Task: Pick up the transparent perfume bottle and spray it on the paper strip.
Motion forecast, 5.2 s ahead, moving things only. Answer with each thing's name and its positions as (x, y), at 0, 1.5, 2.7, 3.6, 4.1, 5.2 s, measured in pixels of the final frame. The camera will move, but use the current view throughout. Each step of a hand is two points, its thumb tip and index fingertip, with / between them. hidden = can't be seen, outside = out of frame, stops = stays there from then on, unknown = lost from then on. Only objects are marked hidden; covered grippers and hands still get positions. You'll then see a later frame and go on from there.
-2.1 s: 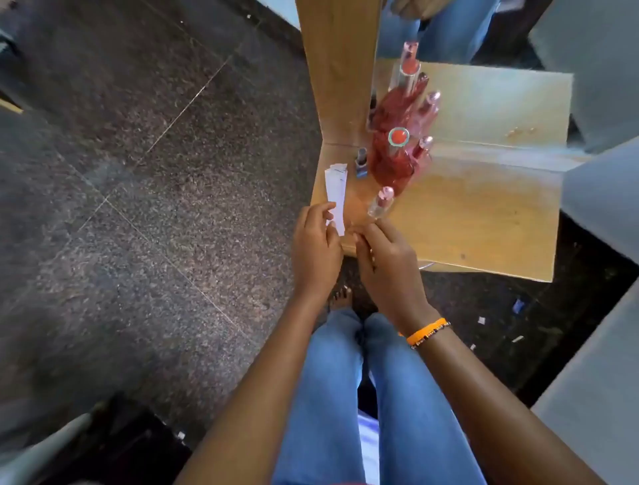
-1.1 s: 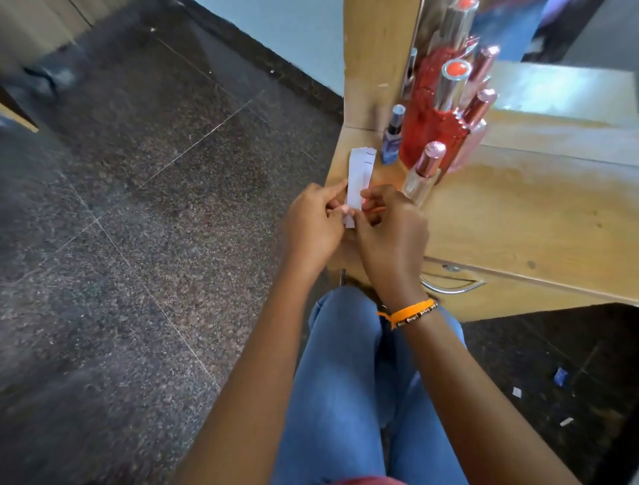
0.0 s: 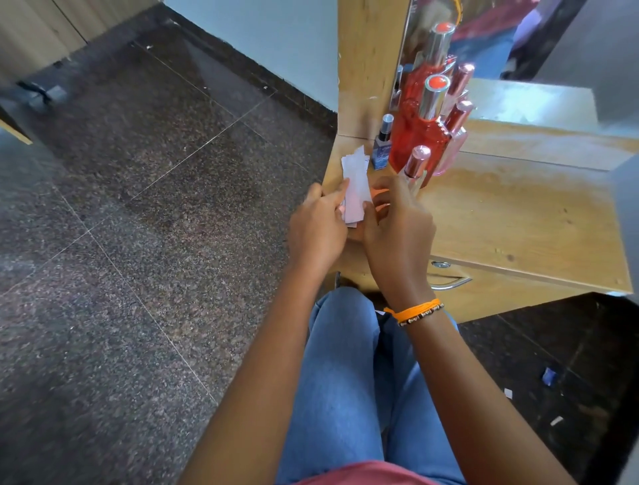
clear glass perfume bottle: (411, 180) (441, 209) (480, 213) (515, 241) (497, 213) (520, 210)
metallic pink bottle cap: (417, 161) (461, 161) hidden hidden hidden hidden
white paper strip: (355, 187) (462, 236) (462, 236) (451, 222) (460, 226) (468, 233)
left hand: (338, 204)/(346, 173) (451, 204)/(459, 174) (486, 210)/(487, 182) (454, 218)/(441, 188) (459, 228)/(471, 203) (469, 232)/(474, 204)
right hand: (370, 200)/(374, 189) (452, 170)/(453, 158) (473, 234)/(497, 177) (507, 232)/(517, 181) (492, 235)/(490, 172) (509, 228)/(521, 169)

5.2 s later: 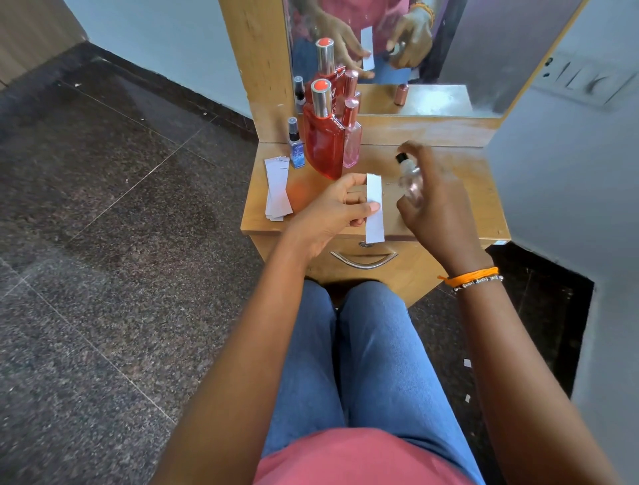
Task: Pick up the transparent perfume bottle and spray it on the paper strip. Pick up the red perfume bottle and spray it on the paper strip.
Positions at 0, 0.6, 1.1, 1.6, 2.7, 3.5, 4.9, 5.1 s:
clear glass perfume bottle: (412, 183) (442, 192) (438, 193) (425, 192) (417, 183) (406, 174) (393, 159) (389, 160)
metallic pink bottle cap: hidden (416, 196) (416, 196) (395, 179) (424, 138) (421, 130) (400, 130) (399, 130)
white paper strip: (374, 208) (385, 202) (388, 202) (390, 219) (390, 219) (390, 219) (393, 200) (378, 206)
left hand: (375, 207)/(378, 184) (387, 189)/(374, 163) (385, 197)/(382, 172) (399, 175)/(407, 175) (416, 222)/(416, 191) (406, 198)/(403, 172) (391, 224)/(394, 195) (357, 216)/(370, 189)
right hand: (406, 199)/(402, 147) (410, 196)/(438, 167) (412, 195)/(437, 168) (385, 200)/(427, 151) (428, 142)/(420, 119) (407, 173)/(411, 138) (397, 168)/(408, 132) (406, 182)/(404, 175)

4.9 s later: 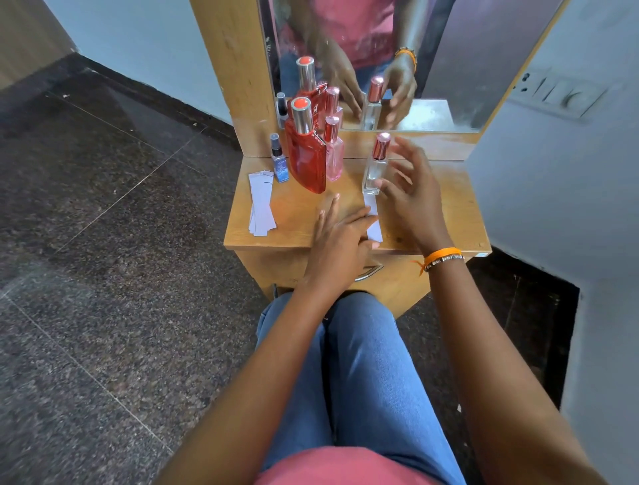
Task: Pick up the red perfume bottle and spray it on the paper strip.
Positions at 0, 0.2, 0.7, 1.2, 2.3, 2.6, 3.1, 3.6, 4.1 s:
red perfume bottle: (308, 161) (308, 161) (308, 161) (308, 161) (308, 161) (308, 161) (307, 155) (320, 177) (330, 220)
silver cap with red top: (302, 115) (302, 115) (302, 115) (302, 115) (302, 115) (302, 115) (304, 116) (327, 112) (344, 164)
white paper strip: (372, 217) (356, 222) stops
white paper strip: hidden hidden hidden (249, 207) (323, 228) stops
left hand: (375, 238)/(377, 209) (340, 230)/(353, 204) (256, 230)/(255, 207) (262, 231)/(255, 200) (299, 228)/(291, 194) (308, 225)/(307, 198) (283, 208)/(296, 189) (295, 182)/(287, 156) (332, 209)/(329, 187)
right hand: (379, 182)/(389, 148) (387, 197)/(385, 191) (280, 215)/(279, 207) (269, 214)/(271, 212) (336, 232)/(341, 230) (332, 211)/(343, 207) (312, 158)/(328, 149) (325, 168)/(339, 161) (331, 110)/(349, 121)

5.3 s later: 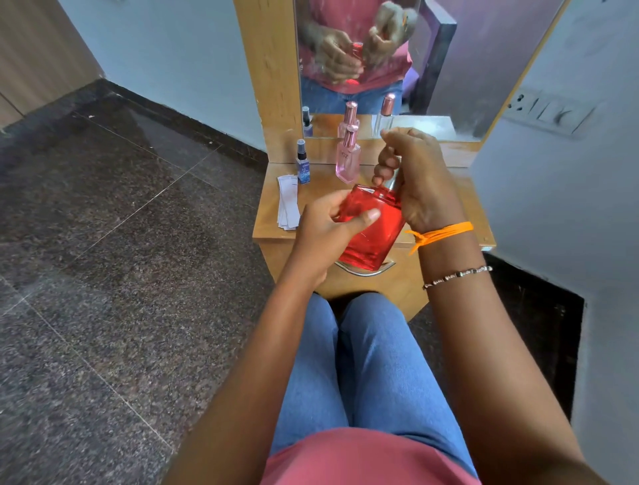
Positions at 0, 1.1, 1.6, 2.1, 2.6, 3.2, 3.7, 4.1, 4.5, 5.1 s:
red perfume bottle: (370, 228) (367, 227) (393, 234) (400, 234) (398, 241) (408, 241) (397, 213) (392, 206) (395, 205) (459, 222)
silver cap with red top: (393, 176) (426, 205) stops
white paper strip: (349, 215) (349, 215) (349, 215) (357, 195) (354, 198) (357, 201) (359, 213) (356, 208) (356, 211) (385, 222)
left hand: (375, 213)/(375, 196) (363, 211)/(365, 198) (345, 191)/(349, 188) (348, 204)/(348, 195) (342, 201)/(343, 195) (348, 206)/(347, 196) (363, 201)/(364, 189) (359, 194)/(358, 181) (360, 196)/(362, 184) (384, 204)/(387, 197)
right hand: (378, 139)/(391, 144) (421, 201)/(438, 175) (386, 227)/(393, 175) (391, 219)/(397, 174) (383, 221)/(388, 182) (391, 221)/(401, 183) (377, 214)/(377, 159) (378, 206)/(365, 164) (378, 206)/(368, 166) (432, 202)/(459, 157)

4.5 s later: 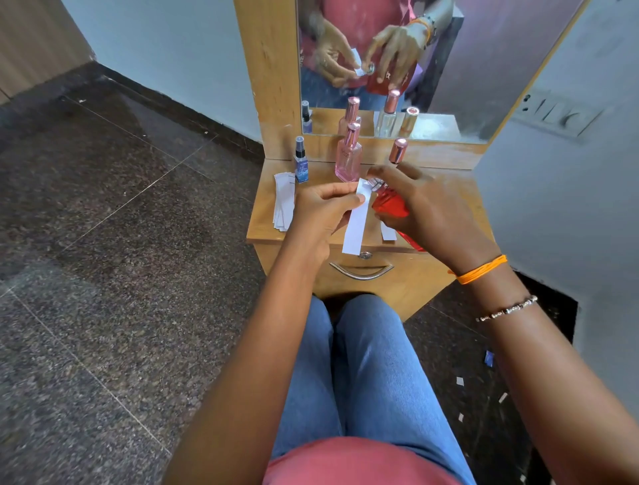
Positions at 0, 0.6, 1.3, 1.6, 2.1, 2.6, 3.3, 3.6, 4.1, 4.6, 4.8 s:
red perfume bottle: (396, 210) (463, 232) (473, 236) (474, 239) (471, 242) (469, 248) (439, 221) (421, 207) (412, 203) (415, 201) (425, 204)
silver cap with red top: (429, 208) (429, 208) (429, 208) (429, 208) (433, 206) (452, 172) (451, 156) (450, 145) (437, 142) (438, 139) (446, 131)
white paper strip: (356, 217) (385, 228) (410, 226) stops
left hand: (360, 200)/(362, 187) (384, 208)/(388, 200) (409, 218)/(405, 200) (410, 220)/(407, 206) (419, 209)/(430, 183) (455, 165)/(447, 176) (434, 228)/(435, 199) (415, 216)/(419, 188) (403, 207)/(410, 180) (406, 199)/(406, 171) (407, 202)/(420, 184)
right hand: (379, 211)/(369, 168) (436, 209)/(466, 163) (448, 210)/(481, 167) (450, 212)/(484, 171) (448, 217)/(480, 176) (446, 227)/(483, 180) (420, 195)/(455, 141) (442, 149)/(455, 128) (434, 149)/(415, 121) (423, 143)/(422, 121) (445, 146)/(426, 111)

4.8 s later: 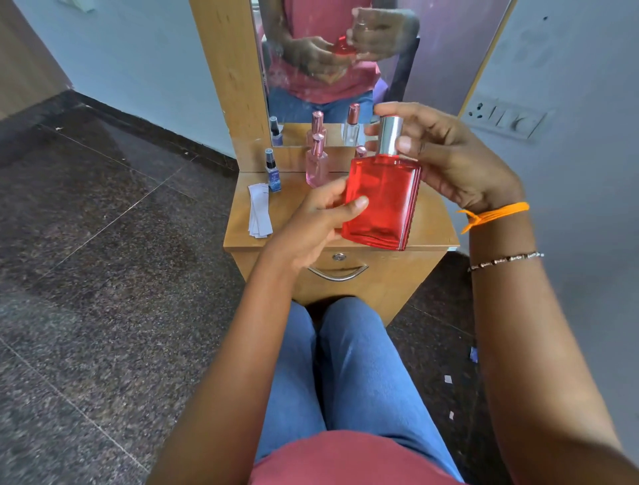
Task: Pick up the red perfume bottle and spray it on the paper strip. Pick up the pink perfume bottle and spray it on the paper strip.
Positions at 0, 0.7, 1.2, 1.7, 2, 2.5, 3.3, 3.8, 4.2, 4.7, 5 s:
red perfume bottle: (381, 202) (383, 209) (413, 183) (384, 174) (382, 174) (376, 174) stops
silver cap with red top: (389, 135) (401, 155) (452, 141) (401, 135) (392, 138) stops
left hand: (365, 201)/(376, 184) (372, 207)/(375, 183) (351, 215)/(357, 209) (335, 217)/(344, 210) (337, 218)/(346, 211) (304, 217)/(316, 206) (253, 227)/(251, 204) (256, 229)/(252, 205) (252, 232)/(250, 208) (249, 224)/(255, 206) (248, 209)/(257, 185)
right hand: (391, 148)/(372, 118) (386, 191)/(395, 150) (412, 179)/(430, 172) (378, 164)/(399, 161) (375, 168)/(397, 164) (343, 198)/(347, 190) (259, 207)/(265, 204) (260, 209)/(262, 204) (267, 207)/(272, 204) (271, 198)/(270, 202) (268, 196)/(269, 202)

